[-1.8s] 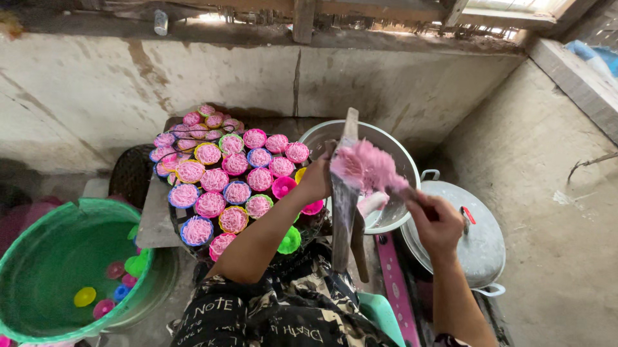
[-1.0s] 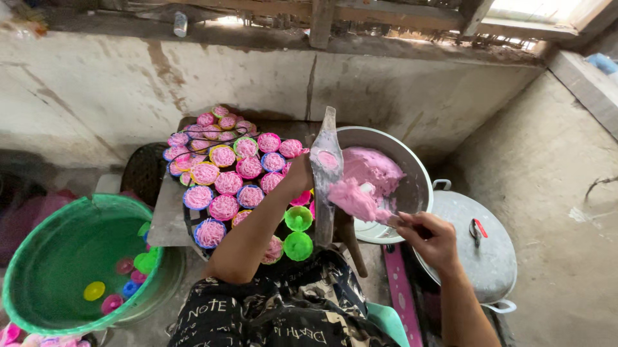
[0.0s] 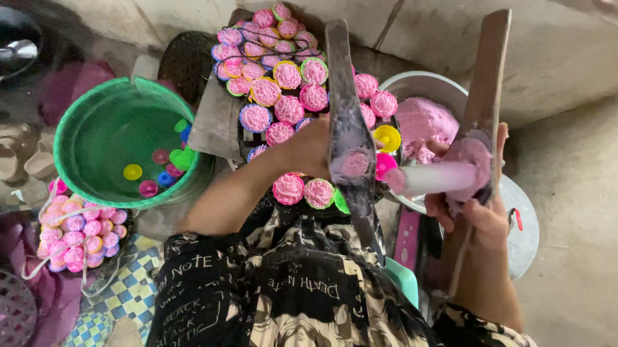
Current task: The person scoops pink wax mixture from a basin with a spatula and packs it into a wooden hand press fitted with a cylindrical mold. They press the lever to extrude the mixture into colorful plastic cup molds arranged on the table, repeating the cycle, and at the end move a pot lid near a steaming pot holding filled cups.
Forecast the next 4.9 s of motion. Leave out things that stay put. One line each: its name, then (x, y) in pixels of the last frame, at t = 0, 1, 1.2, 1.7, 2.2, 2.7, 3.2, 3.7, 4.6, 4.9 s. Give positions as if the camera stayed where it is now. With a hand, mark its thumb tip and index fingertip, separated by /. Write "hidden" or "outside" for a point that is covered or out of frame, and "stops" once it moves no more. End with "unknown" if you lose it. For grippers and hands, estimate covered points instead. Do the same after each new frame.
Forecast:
wooden press handle with metal cylinder: (353, 164) (378, 133) (386, 158) (399, 142) (383, 140) (384, 148) (384, 151) (422, 132) (409, 140) (399, 141)
wooden press handle with white plunger: (471, 173) (420, 128) (453, 150) (434, 131) (410, 132) (408, 140) (407, 143) (450, 127) (432, 139) (421, 139)
left hand: (351, 180)/(369, 145) (365, 149)/(371, 121) (378, 68)/outside (348, 7)/outside (331, 14)/(371, 11) (335, 25)/(369, 32) (332, 24)/(373, 29) (367, 5)/(413, 6) (363, 30)/(401, 36) (354, 26)/(392, 33)
right hand: (472, 209)/(472, 146) (435, 196)/(413, 144) (482, 207)/(398, 190) (468, 170)/(424, 179) (443, 173)/(417, 186) (435, 183)/(421, 185) (436, 189)/(420, 188) (483, 155)/(447, 179) (463, 171)/(451, 187) (450, 172)/(442, 187)

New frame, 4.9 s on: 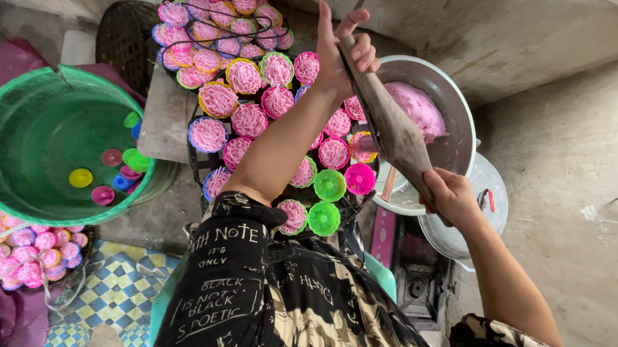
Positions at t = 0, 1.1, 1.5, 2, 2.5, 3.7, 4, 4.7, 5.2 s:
wooden press handle with metal cylinder: (376, 143) (381, 129) (431, 140) (393, 238) (305, 231) (81, 206) (222, 171) (416, 220) (399, 177)
wooden press handle with white plunger: (399, 140) (402, 131) (460, 137) (470, 274) hidden (258, 169) (346, 196) (379, 242) (370, 216)
wooden spatula: (389, 181) (389, 181) (389, 181) (389, 181) (389, 181) (426, 167) (486, 179) (572, 266) (557, 259)
left hand: (320, 7)/(366, 17) outside (428, 135)/(424, 124) (365, 229)/(369, 222) (313, 246)/(337, 206) (125, 217)/(126, 181) (272, 191)/(274, 160) (409, 225)/(416, 205) (389, 185)/(387, 169)
right hand: (429, 173)/(421, 187) (416, 175)/(403, 182) (472, 168)/(454, 155) (428, 276)/(467, 255) unknown

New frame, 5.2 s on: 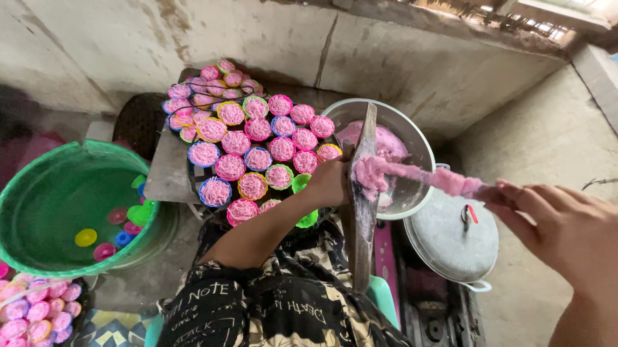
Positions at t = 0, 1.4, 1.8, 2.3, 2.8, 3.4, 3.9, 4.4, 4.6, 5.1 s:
wooden press handle with metal cylinder: (364, 181) (363, 183) (368, 188) (358, 185) (344, 178) (243, 137) (287, 192) (328, 194) (338, 198) (348, 198)
wooden press handle with white plunger: (348, 220) hidden (372, 231) (363, 227) (351, 228) (321, 205) (377, 204) (384, 191) (377, 198) (417, 188)
wooden spatula: (473, 189) (388, 191) (413, 184) (417, 185) (416, 187) (394, 178) (381, 173) stops
left hand: (357, 188)/(354, 177) (357, 194)/(356, 169) (357, 194)/(359, 177) (350, 188)/(351, 176) (341, 188)/(344, 170) (280, 169)/(277, 149) (304, 200)/(317, 174) (321, 210)/(318, 195) (333, 219)/(327, 203) (334, 169)/(366, 103)
right hand: (491, 203)/(500, 184) (398, 208)/(396, 203) (415, 198)/(422, 194) (412, 192)/(423, 186) (413, 197)/(422, 190) (388, 161)/(397, 143) (388, 218)/(346, 185) (366, 237)/(395, 195) (357, 241)/(384, 201) (432, 244)/(355, 238)

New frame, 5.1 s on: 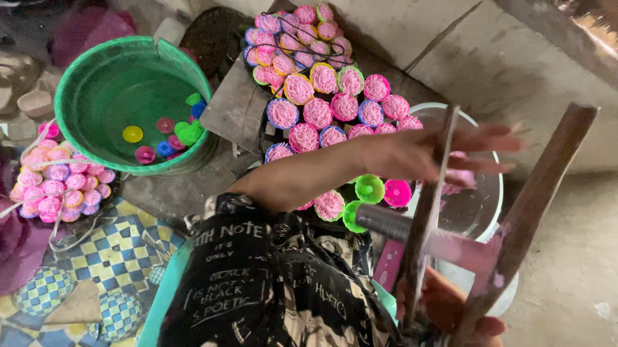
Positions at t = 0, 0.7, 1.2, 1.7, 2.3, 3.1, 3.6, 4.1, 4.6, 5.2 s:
wooden press handle with metal cylinder: (421, 231) (442, 204) (429, 192) (424, 202) (449, 205) (395, 189) (391, 198) (391, 202) (448, 183) (411, 256)
wooden press handle with white plunger: (502, 255) (487, 207) (463, 192) (452, 202) (489, 208) (422, 185) (412, 188) (415, 197) (474, 174) (479, 305)
left hand: (428, 203)/(495, 142) (440, 70)/(478, 88) (418, 64)/(445, 79) (418, 75)/(439, 91) (443, 70)/(486, 88) (377, 57)/(407, 67) (374, 65)/(398, 86) (374, 66)/(407, 90) (446, 180)/(446, 165) (374, 252)/(384, 239)
right hand: (496, 325)/(401, 265) (517, 261)/(455, 247) (489, 247)/(453, 243) (468, 257)/(449, 248) (514, 276)/(450, 256) (444, 230)/(428, 247) (438, 240)/(427, 248) (436, 248)/(422, 250) (490, 206)/(473, 211) (498, 298)/(569, 278)

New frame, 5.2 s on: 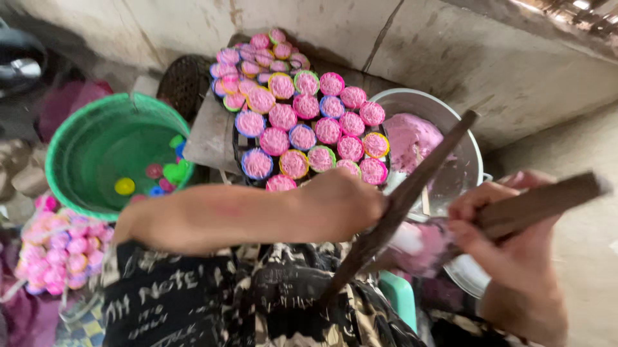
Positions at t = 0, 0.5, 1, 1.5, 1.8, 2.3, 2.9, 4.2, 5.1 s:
wooden press handle with metal cylinder: (390, 220) (287, 114) (116, 112) (109, 75) (116, 73) (81, 86) (168, 149) (395, 187) (403, 191)
wooden press handle with white plunger: (449, 236) (436, 152) (225, 100) (199, 98) (208, 101) (189, 110) (308, 184) (366, 226) (380, 231)
wooden spatula: (425, 193) (420, 180) (415, 168) (435, 147) (427, 147) (403, 158) (456, 177) (540, 214) (518, 230)
left hand: (355, 225)/(361, 211) (321, 117)/(328, 99) (118, 106)/(139, 93) (106, 89)/(118, 81) (164, 99)/(115, 84) (86, 102)/(98, 84) (211, 161)/(216, 137) (383, 191)/(389, 171) (396, 198)/(396, 180)
right hand: (464, 225)/(511, 185) (505, 178)/(530, 171) (399, 176)/(415, 182) (433, 163)/(432, 153) (422, 145)/(421, 144) (397, 159)/(395, 156) (459, 198)/(453, 187) (557, 232)/(574, 222) (528, 239)/(546, 226)

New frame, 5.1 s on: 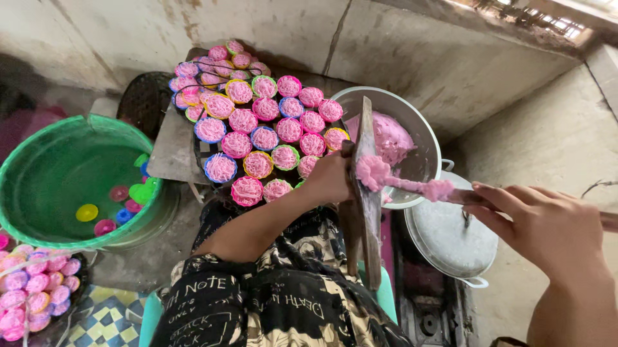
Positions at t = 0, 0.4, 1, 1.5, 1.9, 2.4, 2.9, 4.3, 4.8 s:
wooden press handle with metal cylinder: (366, 179) (371, 186) (371, 155) (355, 147) (347, 146) (322, 135) (273, 123) (312, 190) (338, 184)
wooden press handle with white plunger: (350, 220) (350, 226) (362, 196) (360, 213) (358, 209) (345, 199) (343, 208) (353, 189) (396, 180)
wooden spatula: (462, 196) (448, 192) (410, 181) (402, 194) (400, 193) (404, 183) (384, 172) stops
left hand: (361, 187)/(359, 170) (367, 188)/(368, 172) (367, 157)/(365, 145) (351, 149)/(351, 139) (347, 149)/(346, 136) (338, 154)/(342, 134) (301, 152)/(308, 128) (311, 201)/(316, 183) (326, 186)/(349, 137)
right hand: (471, 203)/(484, 190) (423, 196)/(412, 178) (421, 193)/(429, 180) (414, 196)/(423, 189) (406, 196)/(414, 186) (415, 192)/(416, 182) (391, 195)/(335, 194) (328, 243)/(368, 174) (413, 242)/(350, 209)

